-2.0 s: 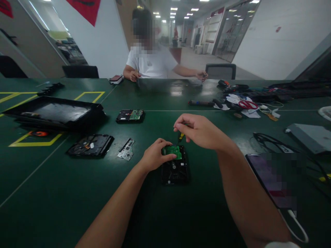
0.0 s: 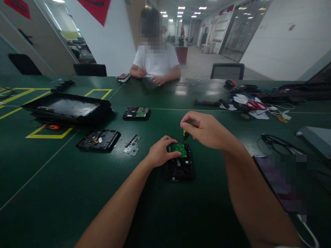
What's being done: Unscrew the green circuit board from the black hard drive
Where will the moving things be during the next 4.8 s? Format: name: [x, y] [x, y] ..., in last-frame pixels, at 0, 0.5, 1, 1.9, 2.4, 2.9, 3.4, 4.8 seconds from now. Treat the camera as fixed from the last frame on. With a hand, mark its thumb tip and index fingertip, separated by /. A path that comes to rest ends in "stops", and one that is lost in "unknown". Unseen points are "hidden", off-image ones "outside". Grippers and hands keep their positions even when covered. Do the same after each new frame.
right hand: [182, 125]/[183, 127] [182, 129]/[185, 130] [182, 127]/[177, 130] [183, 124]/[181, 126] [183, 124]/[176, 128] [181, 127]/[178, 128] stops

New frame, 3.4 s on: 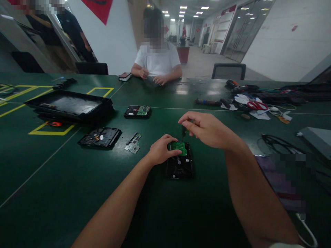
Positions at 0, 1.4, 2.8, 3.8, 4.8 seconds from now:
black and yellow screwdriver: [184, 132] [185, 133] [187, 130] [192, 137] [190, 134]
right hand: [185, 124]/[180, 125] [183, 123]/[182, 127] [187, 121]/[190, 121] [188, 140]/[198, 128] [190, 140]/[196, 125]

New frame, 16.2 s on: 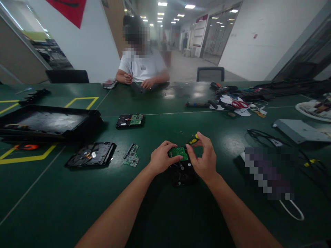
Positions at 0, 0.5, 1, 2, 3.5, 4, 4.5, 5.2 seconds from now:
black and yellow screwdriver: [193, 141] [195, 138] [195, 141] [195, 142] [198, 146] [200, 147] [199, 147] [197, 148]
left hand: [182, 156]/[178, 146] [182, 156]/[178, 146] [182, 156]/[178, 146] [182, 156]/[177, 146] [182, 163]/[177, 151] stops
right hand: [189, 146]/[198, 133] [191, 146]/[200, 132] [190, 145]/[199, 133] [192, 146]/[198, 133] [196, 151]/[200, 137] stops

